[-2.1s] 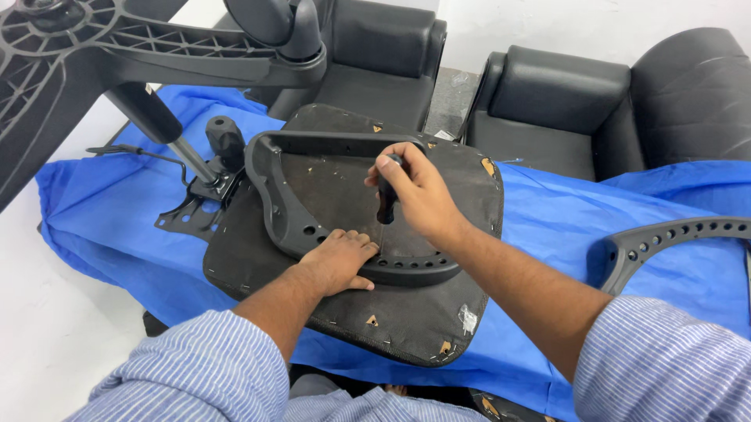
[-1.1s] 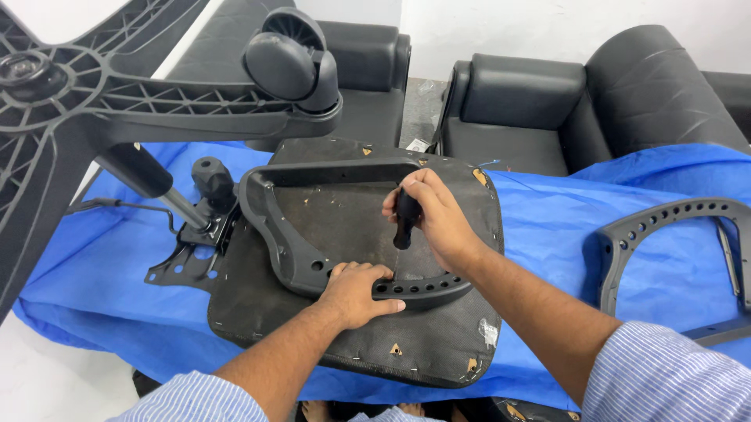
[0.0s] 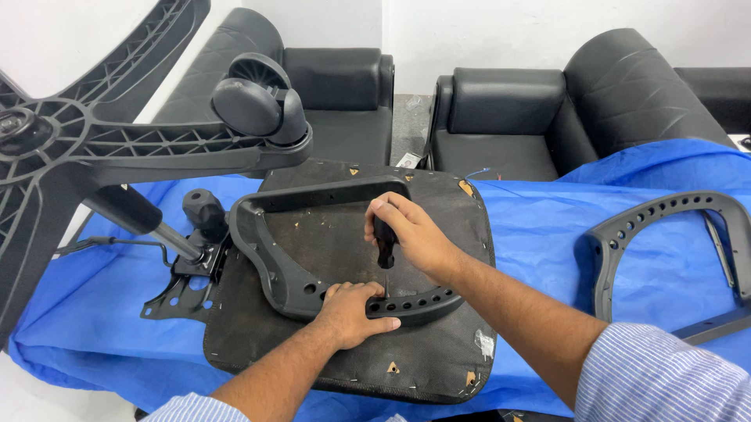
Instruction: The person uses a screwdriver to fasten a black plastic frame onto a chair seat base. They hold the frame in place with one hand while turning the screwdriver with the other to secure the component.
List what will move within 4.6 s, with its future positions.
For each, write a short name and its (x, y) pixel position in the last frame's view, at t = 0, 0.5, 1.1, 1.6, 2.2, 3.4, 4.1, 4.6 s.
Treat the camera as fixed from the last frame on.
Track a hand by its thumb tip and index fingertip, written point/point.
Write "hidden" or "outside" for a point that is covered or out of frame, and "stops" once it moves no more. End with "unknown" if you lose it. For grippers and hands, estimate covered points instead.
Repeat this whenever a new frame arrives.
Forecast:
black-handled screwdriver: (385, 249) (384, 260) (382, 259) (381, 261) (385, 263) (385, 268) stops
black plastic armrest frame: (299, 282) (300, 293) (300, 293) (299, 291) (302, 295) stops
right hand: (378, 203)/(369, 221) (366, 216)/(364, 234) (369, 214)/(360, 230) (367, 217)/(360, 231) (372, 216)/(366, 228) (372, 224)/(362, 238) (372, 227)/(361, 242) (372, 224)/(367, 238)

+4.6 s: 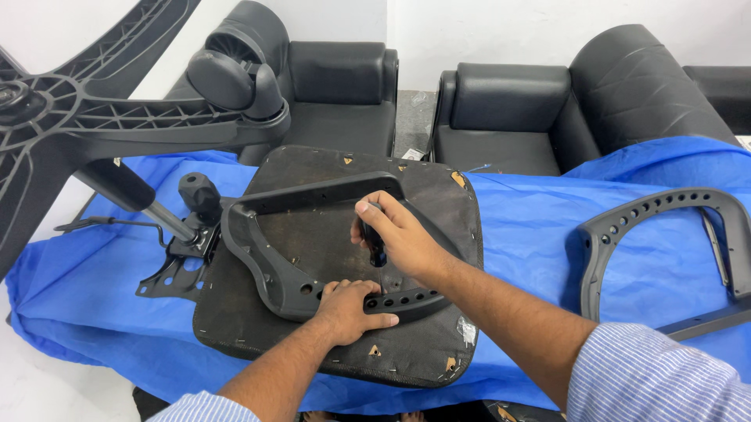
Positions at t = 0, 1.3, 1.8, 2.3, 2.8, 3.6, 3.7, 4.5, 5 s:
left hand: (399, 322)/(380, 297) (398, 326)/(380, 296) (401, 327)/(380, 299) (398, 335)/(383, 311) (399, 334)/(379, 308) (410, 320)/(383, 317) stops

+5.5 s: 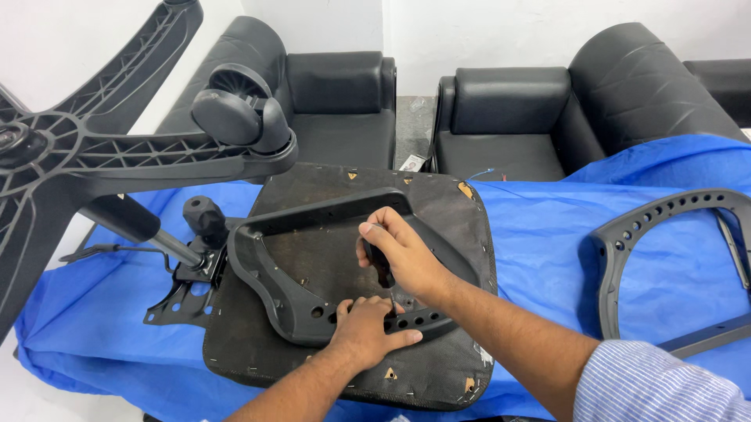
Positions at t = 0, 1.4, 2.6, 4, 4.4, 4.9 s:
black-handled screwdriver: (384, 271) (385, 279) (439, 262) (467, 276) (418, 295) (415, 295)
left hand: (421, 339)/(399, 315) (407, 346)/(385, 319) (395, 320)/(395, 319) (392, 300)/(398, 299) (399, 309)/(393, 288) (394, 306)/(393, 303)
right hand: (366, 226)/(366, 237) (370, 241)/(371, 248) (384, 237)/(399, 237) (417, 277)/(422, 266) (428, 331)/(423, 301) (424, 331)/(419, 302)

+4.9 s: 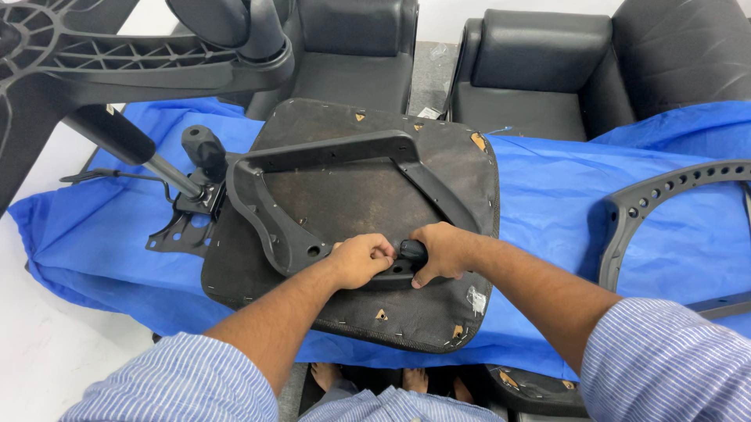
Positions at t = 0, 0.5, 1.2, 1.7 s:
black-handled screwdriver: (413, 252) (409, 259) (404, 262) (405, 265)
left hand: (390, 263)/(390, 260) (391, 265)/(383, 259) (388, 272)/(381, 273) (393, 268)/(383, 264)
right hand: (418, 288)/(417, 260) (415, 296)/(415, 267) (412, 298)/(414, 269) (415, 301)/(414, 275)

